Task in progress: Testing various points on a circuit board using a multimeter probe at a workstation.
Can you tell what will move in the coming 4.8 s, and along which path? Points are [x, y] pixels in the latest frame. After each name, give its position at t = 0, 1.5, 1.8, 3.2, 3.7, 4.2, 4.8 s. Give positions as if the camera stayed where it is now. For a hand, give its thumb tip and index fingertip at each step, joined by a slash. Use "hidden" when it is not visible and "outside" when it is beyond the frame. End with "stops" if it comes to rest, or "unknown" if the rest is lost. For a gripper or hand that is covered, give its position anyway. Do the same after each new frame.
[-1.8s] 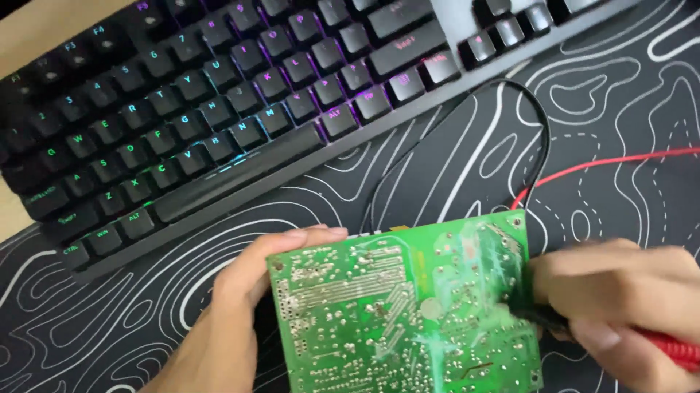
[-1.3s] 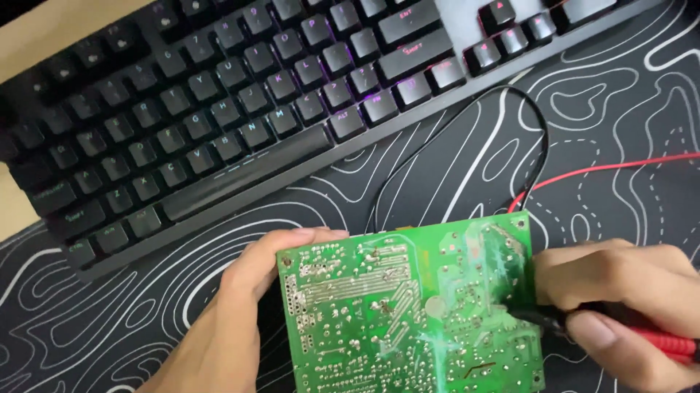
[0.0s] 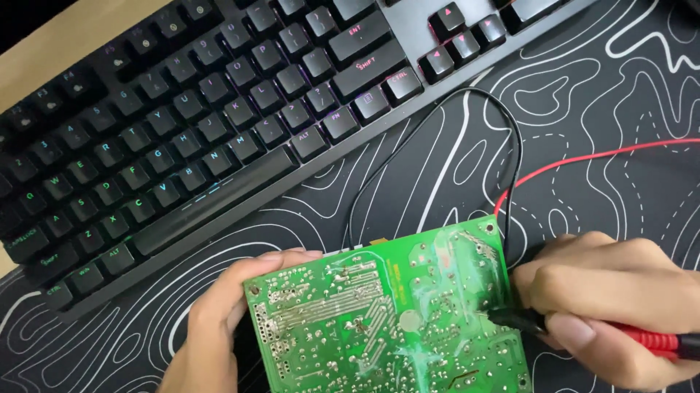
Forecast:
red and black multimeter probe: [615, 330] [600, 332] [604, 332] hidden hidden [598, 358] [587, 343]
left hand: outside/[288, 258] outside/[285, 264] outside/[286, 263] outside/[282, 273] outside/[283, 265] outside/[281, 270] outside/[278, 273]
right hand: [553, 309]/[559, 340] [539, 315]/[554, 354] [545, 311]/[574, 346] unknown

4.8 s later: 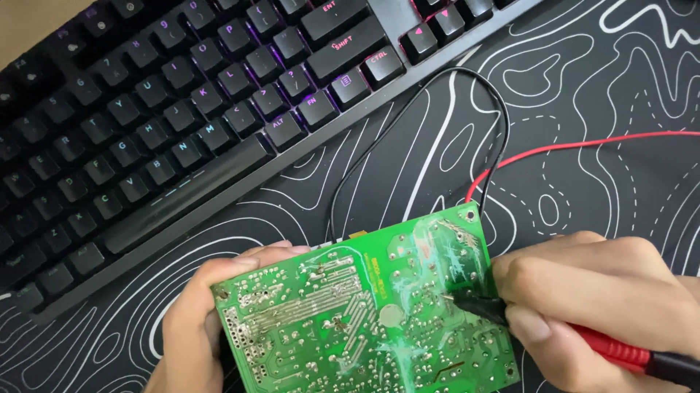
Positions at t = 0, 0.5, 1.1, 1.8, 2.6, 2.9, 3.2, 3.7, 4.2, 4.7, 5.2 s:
red and black multimeter probe: [580, 334] [565, 328] [577, 289] [567, 274] [567, 241] [574, 253] [584, 361] [580, 335] [525, 346] [577, 356] [526, 346]
green circuit board: [366, 326] [362, 343] [375, 317] [379, 317] [379, 320] [382, 312] [388, 307] [391, 315] [382, 325] [379, 320] [380, 334]
left hand: outside/[263, 267] outside/[268, 250] outside/[273, 225] outside/[284, 227] outside/[283, 233] outside/[286, 231] [293, 246]/[300, 234] [291, 254]/[315, 222] [274, 284]/[291, 238] [275, 253]/[304, 235] [274, 277]/[297, 246]
right hand: [517, 305]/[554, 344] [501, 307]/[504, 320] [514, 281]/[529, 306] [523, 284]/[530, 276] [535, 271]/[505, 256] [551, 273]/[510, 252] [521, 334]/[504, 310] [544, 331]/[516, 305] [513, 335]/[514, 320] [500, 322]/[501, 322] [514, 328]/[529, 329]

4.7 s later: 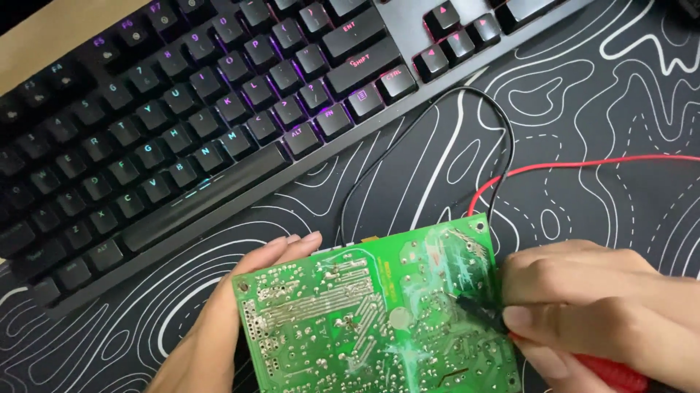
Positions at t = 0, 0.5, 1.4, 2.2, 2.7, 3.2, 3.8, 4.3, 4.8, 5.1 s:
red and black multimeter probe: [580, 360] [529, 351] [584, 347] [581, 343] [580, 341] [583, 346] [575, 329] [587, 337] [583, 335] [585, 343]
left hand: [276, 256]/[305, 239] [274, 279]/[298, 250] [274, 282]/[290, 245] [263, 297]/[285, 251] [278, 270]/[306, 253] [272, 299]/[297, 253] [265, 290]/[286, 251] [276, 291]/[297, 249] [269, 299]/[291, 254] [272, 294]/[297, 255]
right hand: [503, 326]/[505, 325] [517, 332]/[532, 334] [533, 337]/[526, 330] [535, 337]/[520, 327] [530, 333]/[518, 325] [544, 341]/[527, 333] [541, 325]/[520, 314] [543, 331]/[519, 313] [550, 332]/[521, 316] [548, 343]/[524, 328]

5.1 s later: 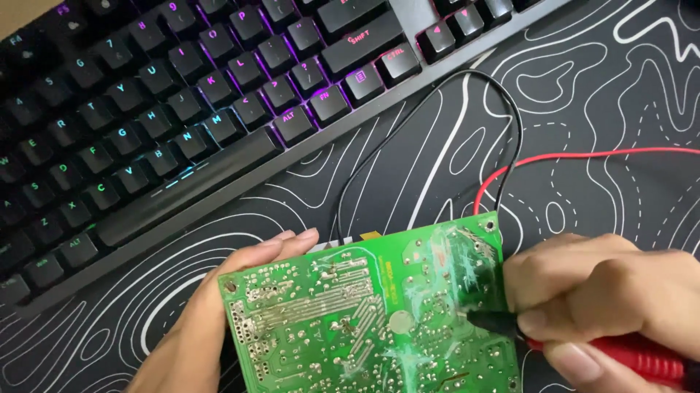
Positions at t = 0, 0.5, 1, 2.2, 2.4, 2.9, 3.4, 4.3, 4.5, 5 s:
red and black multimeter probe: [599, 345] [598, 339] [593, 325] [598, 339] [600, 331] [600, 336] [601, 329] [603, 334] [609, 354] [608, 344]
left hand: [264, 285]/[290, 245] [263, 299]/[287, 254] [255, 289]/[279, 245] [263, 288]/[290, 247] [259, 295]/[282, 244] [263, 292]/[288, 243] [258, 300]/[288, 247] [261, 290]/[294, 251] [259, 301]/[288, 252] [256, 301]/[282, 248]
right hand: [559, 344]/[532, 327] [560, 333]/[530, 318] [558, 326]/[529, 314] [560, 342]/[534, 325] [559, 333]/[539, 318] [562, 333]/[535, 316] [559, 327]/[534, 313] [553, 323]/[553, 328] [542, 328]/[598, 371] [530, 317]/[520, 318]

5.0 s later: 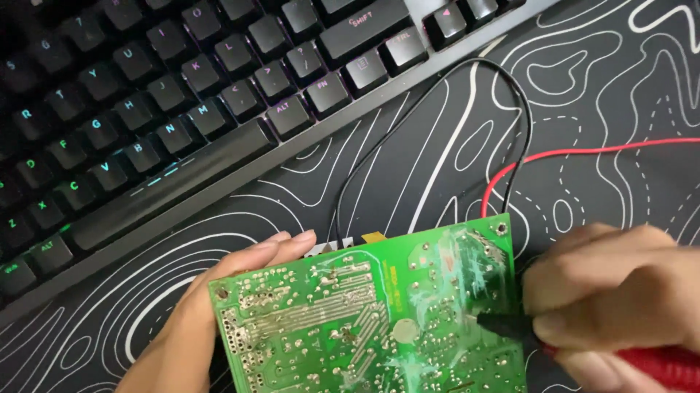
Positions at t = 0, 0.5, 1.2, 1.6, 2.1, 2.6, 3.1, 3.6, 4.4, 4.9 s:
red and black multimeter probe: [621, 356] [620, 351] [616, 364] [613, 343] [628, 317] [624, 310] [558, 371] outside [633, 370] [632, 362]
green circuit board: [374, 340] [377, 338] [379, 338] [382, 329] [387, 314] [375, 295] [371, 301] [381, 327] [392, 340] [388, 345]
right hand: [539, 326]/[528, 326] [568, 347]/[540, 325] [565, 361]/[546, 346] [556, 335]/[538, 325] [539, 339]/[551, 327] [565, 348]/[539, 344] [538, 385]/[555, 362] [557, 387]/[568, 379] [551, 361]/[540, 353] [543, 346]/[557, 350]

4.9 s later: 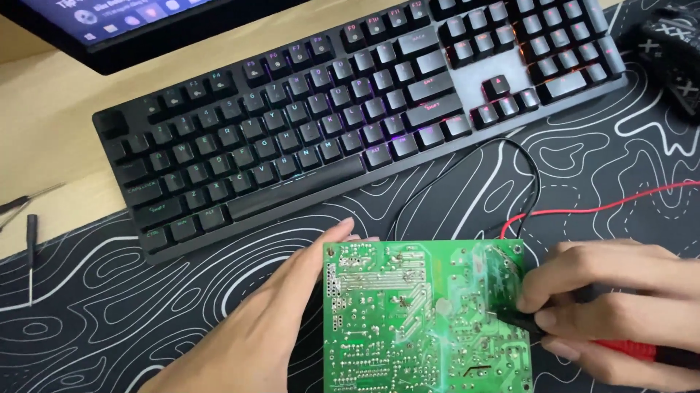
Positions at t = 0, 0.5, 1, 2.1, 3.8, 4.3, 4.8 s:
red and black multimeter probe: [604, 344] [602, 343] [603, 366] [605, 359] [617, 309] [607, 310] [623, 331]
green circuit board: [427, 314] [424, 315] [424, 316] [425, 316] [422, 318] [394, 339] [379, 350]
left hand: outside/[344, 217] outside/[344, 215] outside/[350, 216] outside/[350, 222] [378, 385]/[344, 226] unknown
right hand: [541, 334]/[551, 336] [542, 341]/[557, 339] [525, 349]/[540, 358] [528, 342]/[543, 349] [603, 326]/[579, 291] [561, 312]/[541, 287] [561, 296]/[582, 315]

